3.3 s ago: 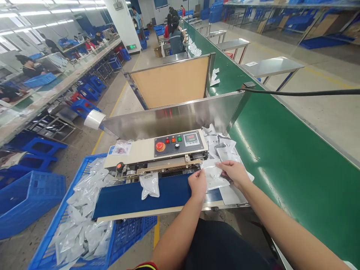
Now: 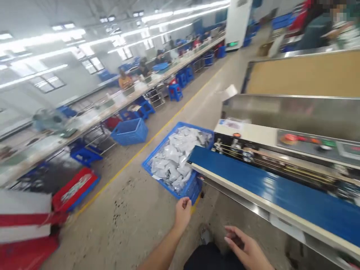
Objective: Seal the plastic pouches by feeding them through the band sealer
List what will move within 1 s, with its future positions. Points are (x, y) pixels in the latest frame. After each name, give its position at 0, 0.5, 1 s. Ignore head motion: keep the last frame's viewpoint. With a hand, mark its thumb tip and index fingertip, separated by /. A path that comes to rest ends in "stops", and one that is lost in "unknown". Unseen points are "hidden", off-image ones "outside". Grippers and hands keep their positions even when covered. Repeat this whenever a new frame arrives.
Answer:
left hand: (194, 199)/(193, 200) (143, 193)/(146, 194) unknown
right hand: (227, 238)/(223, 230) (168, 172)/(180, 165) (160, 166)/(163, 167)

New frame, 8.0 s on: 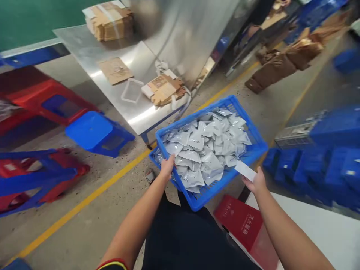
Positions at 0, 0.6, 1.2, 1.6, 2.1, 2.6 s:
white paper label: (246, 171) (264, 167) (278, 178) (282, 154) (265, 114) (251, 118)
left hand: (176, 152)/(175, 159) (280, 173)/(266, 163) (291, 176)/(268, 177) (290, 151)/(275, 155) (257, 113)/(261, 117) (245, 112)/(248, 113)
right hand: (260, 166)/(251, 167) (283, 153)/(245, 146) (299, 169)/(277, 169) (298, 149)/(286, 151) (270, 116)/(265, 119) (250, 125)/(247, 124)

